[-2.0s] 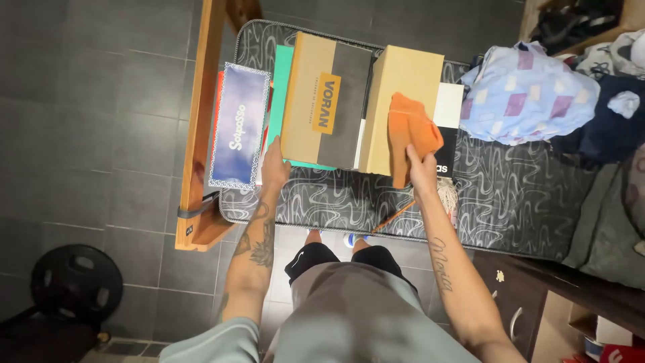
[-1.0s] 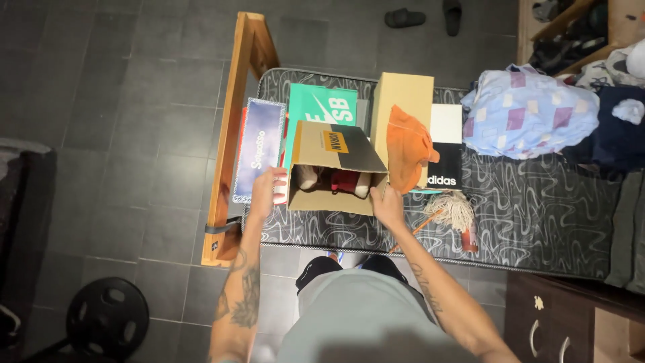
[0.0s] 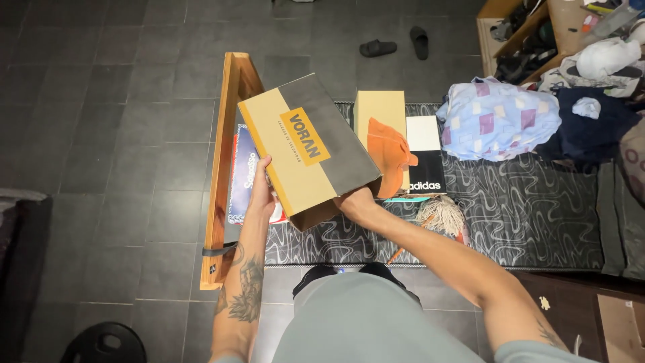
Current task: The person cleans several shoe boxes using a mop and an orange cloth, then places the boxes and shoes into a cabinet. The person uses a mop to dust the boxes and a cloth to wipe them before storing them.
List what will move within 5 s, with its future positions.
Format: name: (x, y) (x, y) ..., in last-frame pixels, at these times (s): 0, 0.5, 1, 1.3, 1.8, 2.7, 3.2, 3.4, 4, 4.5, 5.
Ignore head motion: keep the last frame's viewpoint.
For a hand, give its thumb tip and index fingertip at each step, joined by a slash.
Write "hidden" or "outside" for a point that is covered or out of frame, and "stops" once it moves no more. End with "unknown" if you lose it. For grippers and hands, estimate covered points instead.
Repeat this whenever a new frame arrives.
tan and gray Voran shoe box: (308, 149) (288, 126) (320, 154) (332, 182) (326, 179) (198, 143) (197, 197) (212, 200) (311, 207) (293, 197) (462, 236)
burgundy sneaker with white laces: hidden (371, 199) (463, 171) (431, 159) (424, 168) stops
burgundy sneaker with white laces: hidden hidden hidden hidden hidden (359, 234) (321, 149) (320, 158) hidden hidden (319, 161)
small string mop with wooden handle: (431, 222) (431, 222) (431, 222) (431, 222) (431, 222) (431, 222) (431, 222) (431, 222) (429, 222) (429, 208) (585, 302)
left hand: (270, 153)/(273, 161) (255, 129)/(267, 135) (293, 163)/(292, 162) (309, 206)/(312, 193) (298, 203)/(301, 199) (186, 182)/(204, 173) (169, 227)/(187, 219) (179, 224)/(198, 218) (281, 221)/(289, 214) (263, 241)/(261, 239) (416, 231)/(413, 232)
right hand: (343, 208)/(337, 205) (409, 257)/(407, 252) (465, 211)/(484, 214) (436, 189)/(445, 188) (446, 198)/(450, 190) (397, 281)/(384, 252) (322, 186)/(316, 163) (318, 201)/(315, 178) (384, 258)/(388, 258) (403, 236)/(402, 231) outside

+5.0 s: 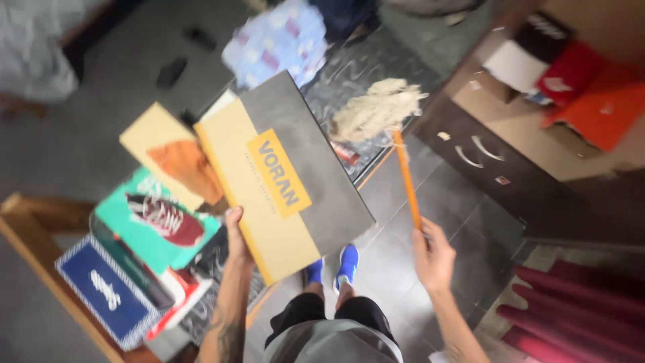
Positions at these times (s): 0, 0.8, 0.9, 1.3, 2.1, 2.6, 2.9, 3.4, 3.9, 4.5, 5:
tan and gray Voran shoe box: (282, 176) (518, 242) (569, 291) (616, 304) outside outside outside outside outside (592, 320) (555, 270)
small string mop with wooden handle: (395, 136) (435, 277) (443, 289) (480, 349) (519, 312) (514, 321) (514, 320) (532, 334) (492, 328) (486, 330) (501, 332)
left hand: (240, 211)/(244, 212) (463, 229)/(446, 208) (522, 275)/(488, 229) (564, 299)/(513, 245) outside/(619, 278) outside/(606, 227) outside/(597, 221) outside/(581, 201) (640, 362)/(563, 254) (541, 305)/(503, 248) (518, 269)/(478, 215)
right hand: (418, 232)/(420, 219) (441, 334)/(443, 308) (470, 331)/(469, 317) outside outside outside outside outside outside outside outside

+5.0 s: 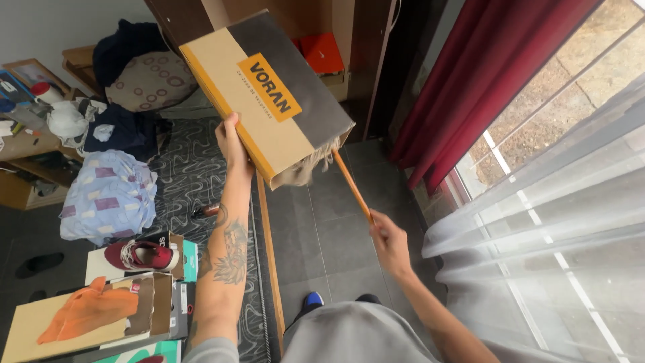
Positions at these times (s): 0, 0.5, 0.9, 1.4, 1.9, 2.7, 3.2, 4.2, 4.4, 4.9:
tan and gray Voran shoe box: (267, 98) (283, 113) (296, 121) (254, 105) (235, 85) (169, 37) (277, 105) (272, 165) (262, 167) (221, 173)
small string mop with wooden handle: (335, 159) (356, 164) (357, 179) (304, 191) (317, 194) (370, 187) (369, 168) (344, 180) (340, 176) (344, 190)
left hand: (239, 105)/(231, 114) (251, 122)/(253, 128) (266, 133)/(268, 137) (223, 113)/(226, 118) (207, 102)/(180, 97) (157, 76)/(172, 67) (253, 132)/(268, 128) (259, 190)/(251, 193) (244, 186)/(241, 190) (217, 205)/(212, 214)
right hand: (372, 228)/(370, 212) (358, 174)/(353, 165) (356, 176)/(350, 171) (377, 235)/(369, 218) (386, 242)/(379, 226) (408, 233)/(401, 220) (366, 181)/(358, 168) (338, 203)/(340, 203) (345, 198)/(348, 199) (394, 251)/(397, 251)

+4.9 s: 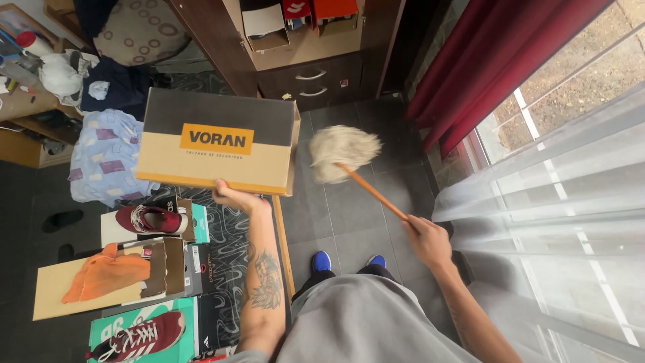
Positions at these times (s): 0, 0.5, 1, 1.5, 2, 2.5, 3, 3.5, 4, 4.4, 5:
tan and gray Voran shoe box: (218, 141) (242, 145) (158, 147) (212, 241) outside outside outside (122, 356) (184, 220) (259, 193) (222, 149)
orange cloth: (106, 274) (106, 274) (106, 274) (106, 274) (106, 274) (106, 274) (101, 272) (108, 246) (177, 165) (233, 149) (236, 172)
small string mop with wooden handle: (353, 171) (339, 196) (355, 181) (275, 216) (124, 307) (140, 206) stops
left hand: (215, 178)/(212, 185) (232, 171)/(231, 176) (168, 191)/(161, 200) (214, 284)/(186, 288) outside outside outside outside (170, 260)/(140, 254) (241, 218)/(202, 202) (197, 187)/(164, 169)
right hand: (404, 224)/(408, 223) (324, 195)/(326, 198) (414, 225)/(415, 226) (392, 205)/(389, 211) (294, 224)/(294, 230) (222, 247)/(236, 240) (116, 273)/(121, 255) (79, 253)/(117, 220) (191, 215)/(190, 190) (227, 193)/(212, 171) (230, 212)/(213, 190)

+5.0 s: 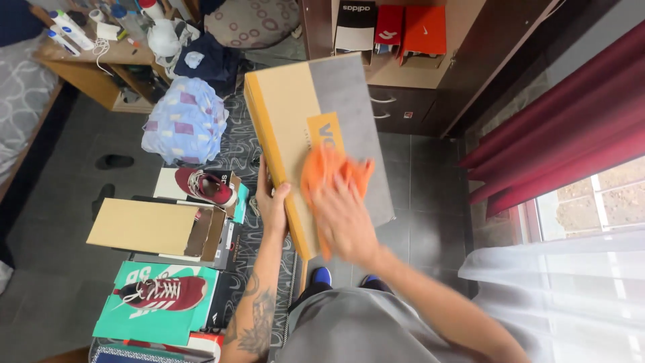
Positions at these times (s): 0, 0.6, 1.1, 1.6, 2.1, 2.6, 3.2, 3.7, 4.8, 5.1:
tan and gray Voran shoe box: (317, 151) (301, 143) (302, 126) (339, 139) (345, 145) (342, 170) (367, 171) (385, 169) (381, 184) (388, 179)
orange cloth: (335, 178) (376, 104) (385, 151) (343, 177) (329, 117) (410, 82) (453, 160) (456, 172) (405, 144) (358, 165)
left hand: (287, 180)/(259, 154) (273, 176)/(247, 139) (282, 163)/(259, 131) (303, 169)/(282, 137) (304, 164)/(291, 137) (308, 186)/(288, 147) (335, 216)/(306, 145) (347, 219)/(311, 129) (356, 222)/(323, 157) (371, 216)/(329, 149)
right hand: (317, 213)/(310, 188) (347, 133)/(355, 105) (360, 182)/(365, 156) (317, 213)/(306, 188) (320, 151)/(305, 135) (393, 107)/(389, 94) (439, 142)/(442, 129) (444, 166)/(441, 155) (387, 182)/(377, 151) (359, 205)/(338, 172)

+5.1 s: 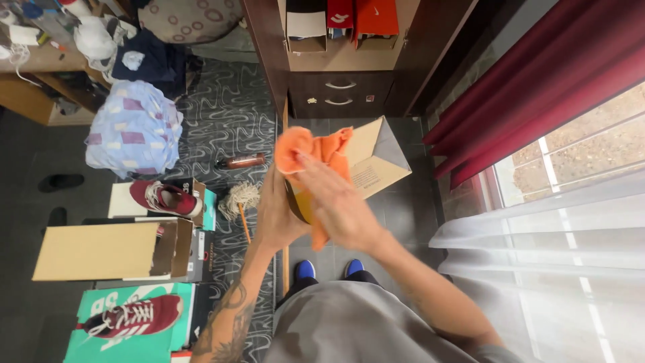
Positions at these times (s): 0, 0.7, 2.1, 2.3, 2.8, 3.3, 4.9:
tan and gray Voran shoe box: (348, 171) (316, 191) (350, 167) (360, 158) (340, 168) (326, 167) (309, 165)
orange cloth: (314, 161) (347, 161) (351, 131) (332, 145) (406, 120) (430, 125) (332, 174)
left hand: (335, 211)/(284, 147) (328, 227)/(308, 155) (301, 171)/(324, 173) (276, 168)/(309, 167) (257, 166)/(299, 173) (245, 182)/(277, 180) (231, 179)/(272, 190)
right hand: (321, 203)/(295, 172) (346, 227)/(324, 149) (336, 173)/(324, 153) (336, 179)/(316, 159) (374, 143)/(384, 132) (429, 133)/(424, 124) (332, 210)/(325, 201)

